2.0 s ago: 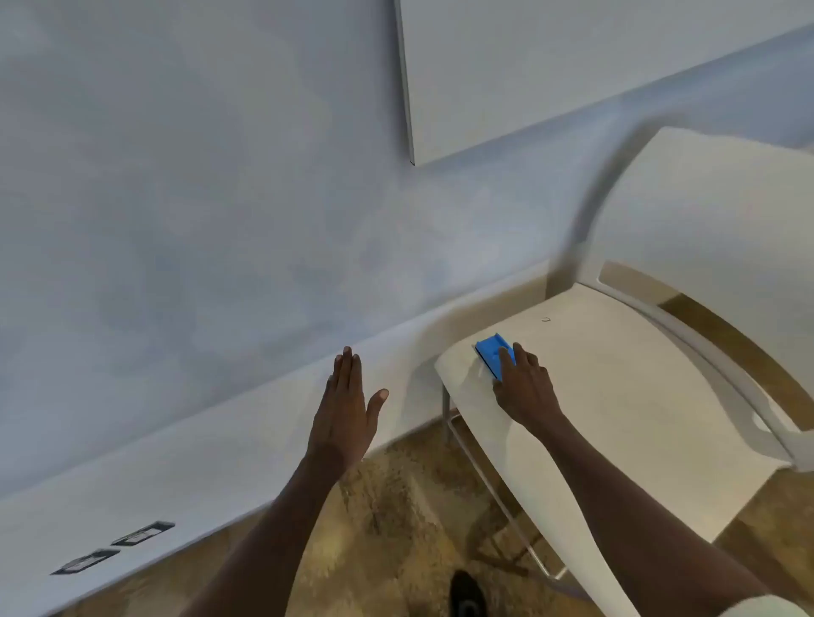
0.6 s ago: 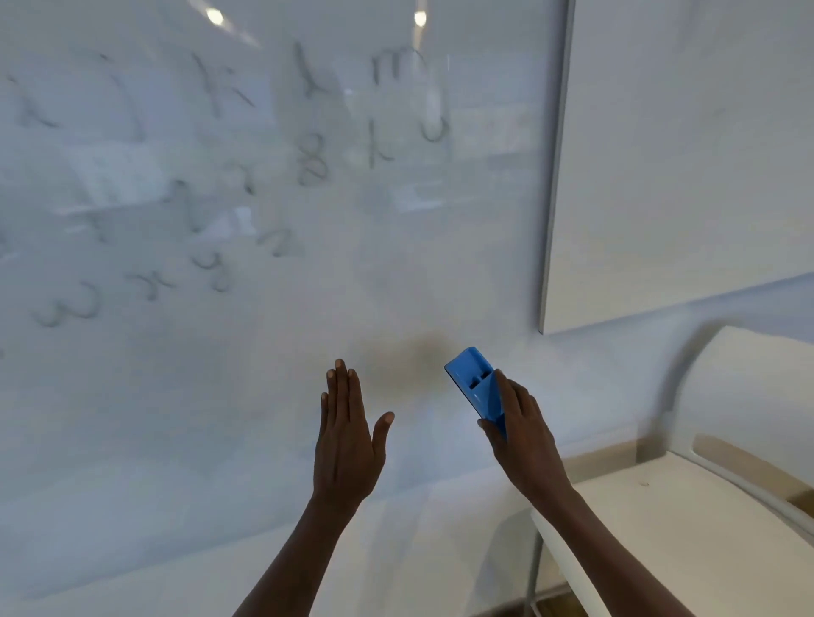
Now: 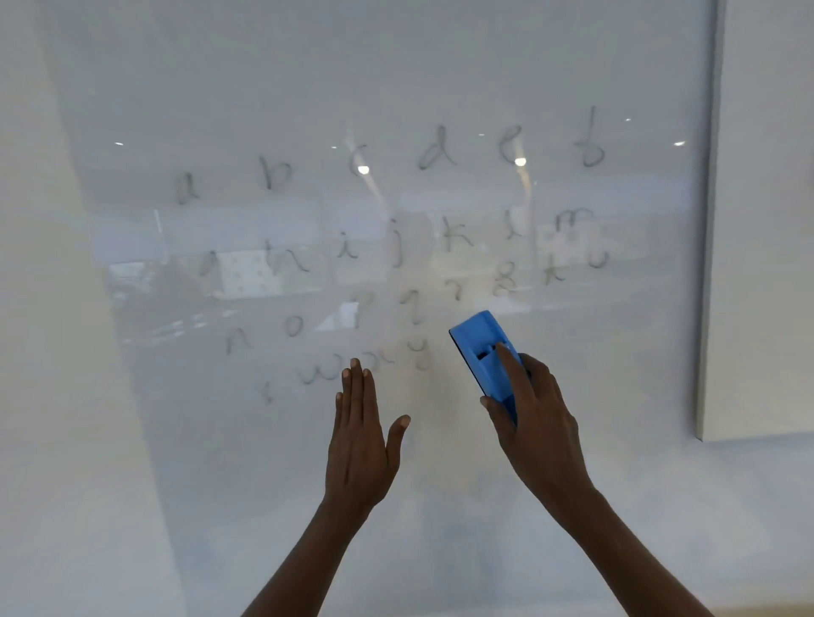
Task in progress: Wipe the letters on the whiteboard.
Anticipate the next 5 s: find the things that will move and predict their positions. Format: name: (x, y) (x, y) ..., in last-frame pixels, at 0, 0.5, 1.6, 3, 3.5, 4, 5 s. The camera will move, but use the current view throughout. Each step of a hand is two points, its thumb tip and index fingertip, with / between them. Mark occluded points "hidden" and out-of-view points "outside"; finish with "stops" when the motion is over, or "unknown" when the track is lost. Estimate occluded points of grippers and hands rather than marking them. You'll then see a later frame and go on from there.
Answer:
blue board eraser: (491, 361) (360, 306) (255, 274) (306, 195) (238, 315) (246, 366) (293, 170)
left hand: (404, 413)/(364, 369) (261, 374)/(219, 335) (188, 307)/(157, 277) (188, 309)/(157, 277) (184, 311)/(159, 278) (186, 311)/(159, 277) (190, 292)/(160, 258)
right hand: (486, 400)/(505, 347) (358, 341)/(357, 290) (279, 301)/(253, 266) (309, 216)/(307, 184) (253, 338)/(233, 317) (262, 383)/(232, 365) (295, 190)/(291, 155)

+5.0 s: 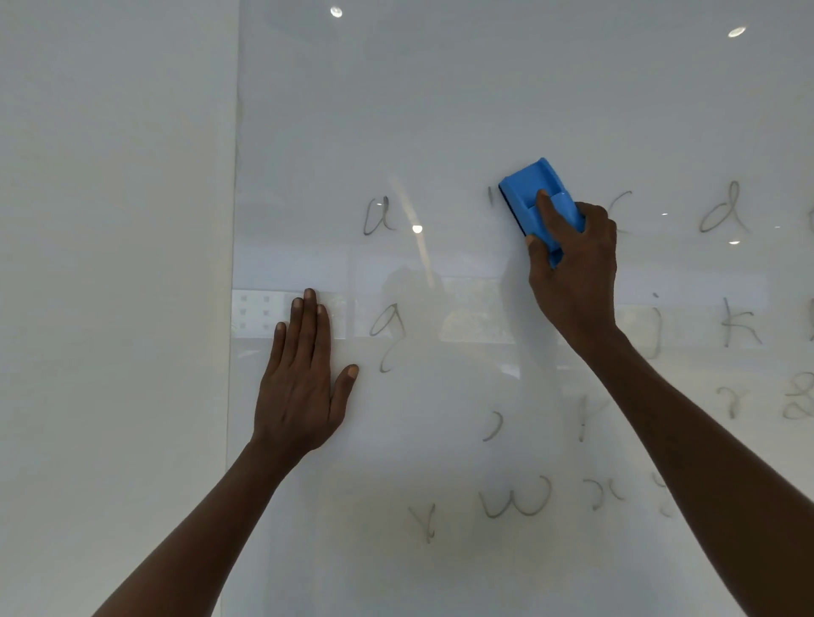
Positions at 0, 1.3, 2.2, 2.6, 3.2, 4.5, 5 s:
blue board eraser: (544, 210) (465, 272) (395, 347) (422, 410) (544, 303) (685, 205) (509, 398)
left hand: (347, 358)/(314, 303) (346, 362)/(310, 309) (343, 363)/(311, 310) (338, 364)/(311, 310) (430, 330)/(404, 276) (439, 325)/(411, 271) (433, 325)/(412, 271)
right hand: (537, 237)/(550, 189) (483, 302)/(471, 257) (412, 381)/(392, 341) (447, 448)/(416, 407) (556, 334)/(545, 294) (669, 238)/(683, 191) (525, 433)/(508, 396)

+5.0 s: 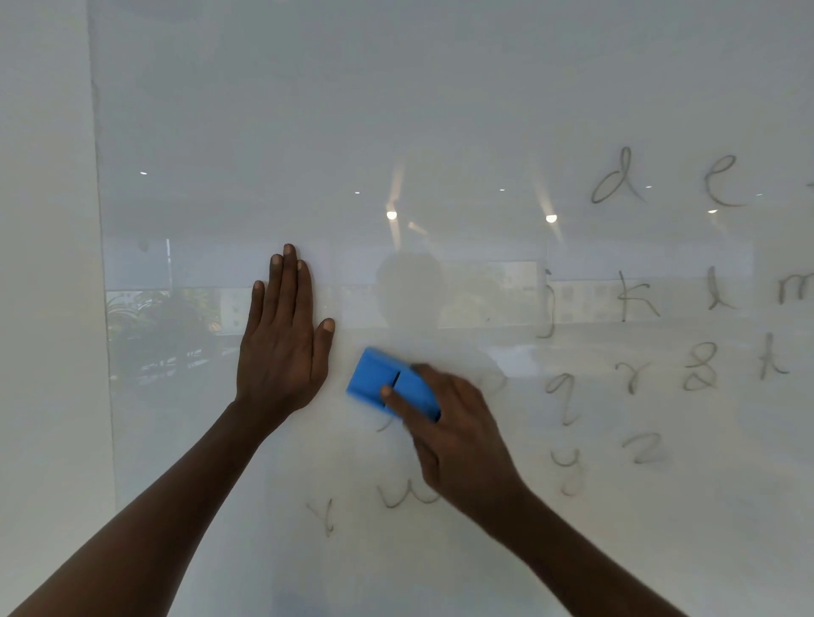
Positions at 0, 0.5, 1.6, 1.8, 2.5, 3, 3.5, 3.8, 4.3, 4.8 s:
blue board eraser: (397, 387) (426, 400) (525, 294) (442, 353) (422, 408) (585, 379) (474, 409) (325, 518) (327, 556) (493, 461)
left hand: (321, 315)/(294, 261) (323, 318)/(293, 263) (322, 317)/(294, 264) (319, 323)/(296, 269) (297, 384)/(277, 329) stops
right hand: (415, 421)/(393, 385) (450, 420)/(424, 390) (527, 320)/(530, 283) (448, 382)/(441, 347) (439, 429)/(429, 398) (572, 410)/(590, 373) (458, 440)/(468, 410) (330, 539)/(314, 509) (340, 572)/(313, 550) (498, 487)/(492, 457)

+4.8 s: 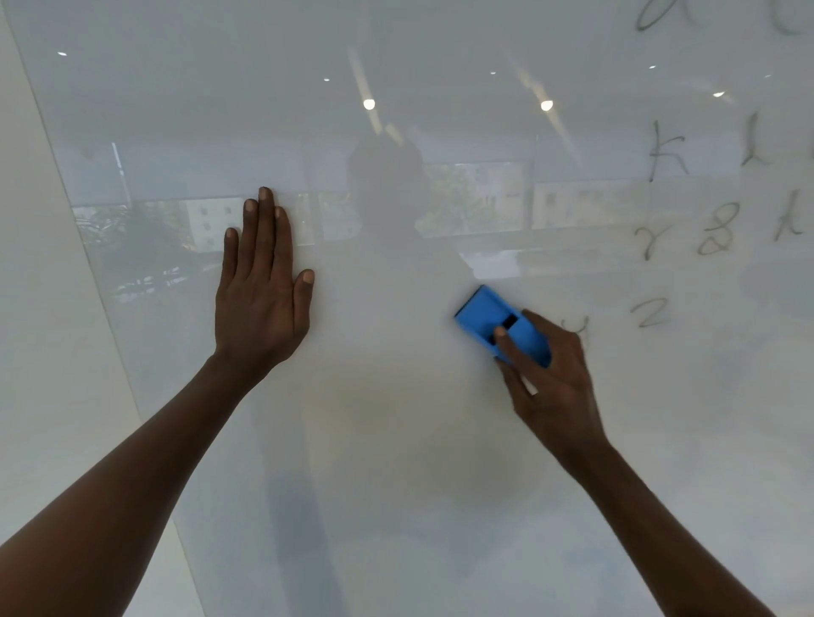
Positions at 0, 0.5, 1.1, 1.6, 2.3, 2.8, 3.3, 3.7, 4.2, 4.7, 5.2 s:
blue board eraser: (506, 331) (586, 339) (590, 333) (596, 326) (716, 284) (653, 300) (535, 379) (619, 295) (770, 207) (777, 208) (637, 149)
left hand: (299, 263)/(269, 205) (299, 264)/(268, 205) (422, 264)/(386, 203) (551, 197)/(521, 133) (553, 199)/(519, 133) (552, 198)/(523, 134) (548, 198)/(520, 137) (550, 199)/(520, 137) (547, 199)/(519, 137) (547, 200)/(518, 139) (540, 203)/(516, 140)
right hand: (510, 354)/(506, 326) (558, 352)/(592, 326) (576, 355)/(593, 324) (588, 353)/(596, 322) (708, 312)/(723, 279) (643, 324)/(658, 293) (545, 403)/(519, 385) (637, 308)/(617, 284) (748, 241)/(779, 193) (745, 217)/(781, 192) (624, 181)/(635, 136)

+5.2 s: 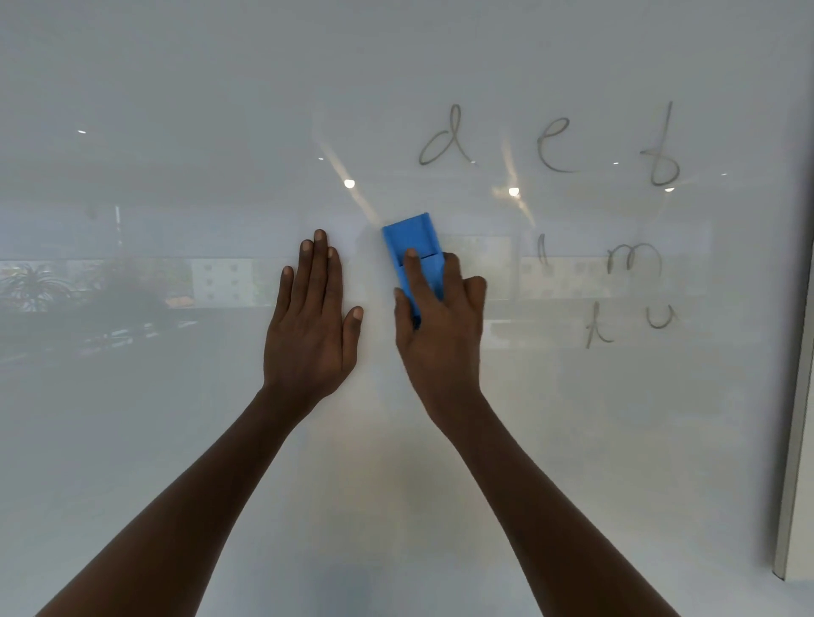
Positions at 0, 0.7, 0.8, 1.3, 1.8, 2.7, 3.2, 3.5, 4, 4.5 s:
blue board eraser: (417, 262) (524, 247) (558, 252) (575, 266) (492, 318) (586, 277) (694, 279) (648, 312) (556, 383) (592, 271)
left hand: (351, 303)/(323, 247) (351, 302)/(321, 247) (351, 301)/(321, 247) (350, 302)/(322, 249) (398, 293)/(367, 238) (441, 296)/(404, 247) stops
right hand: (405, 291)/(419, 250) (519, 278)/(531, 235) (547, 281)/(566, 238) (558, 288)/(582, 249) (494, 350)/(488, 314) (596, 305)/(591, 270) (671, 305)/(702, 265) (622, 334)/(641, 300) (573, 409)/(556, 379) (601, 294)/(594, 262)

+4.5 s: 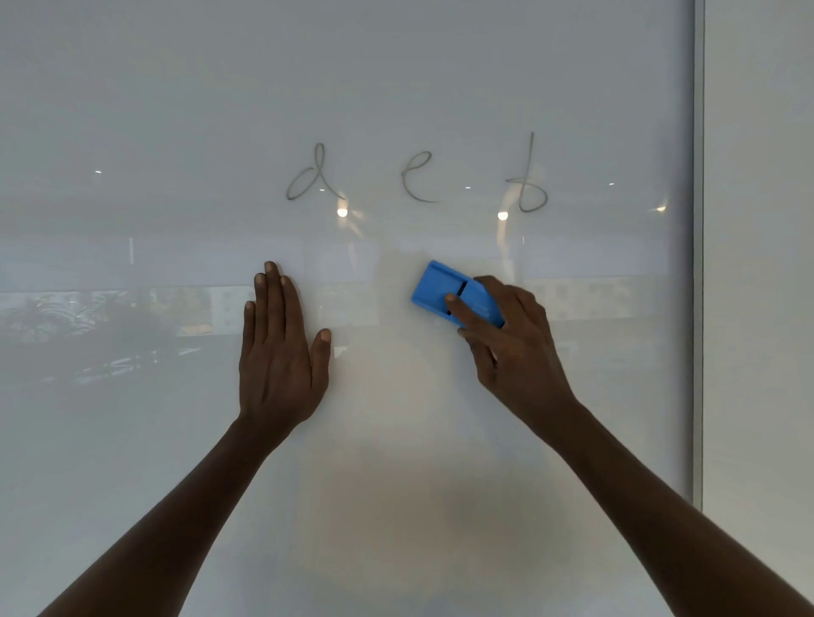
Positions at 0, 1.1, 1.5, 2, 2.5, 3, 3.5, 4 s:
blue board eraser: (459, 298) (602, 194) (555, 171) (334, 156) (298, 221) (453, 179) (397, 247) (342, 349)
left hand: (317, 326)/(277, 276) (310, 287)/(250, 231) (312, 287)/(250, 231) (313, 286)/(252, 231) (311, 288)/(251, 233) (312, 287)/(250, 231) (288, 281)/(250, 232) (273, 331)/(253, 278)
right hand: (471, 320)/(459, 289) (579, 213)/(611, 175) (532, 182)/(565, 153) (317, 184)/(332, 143) (305, 252)/(290, 214) (444, 206)/(463, 166) (398, 278)/(397, 238) (347, 381)/(334, 346)

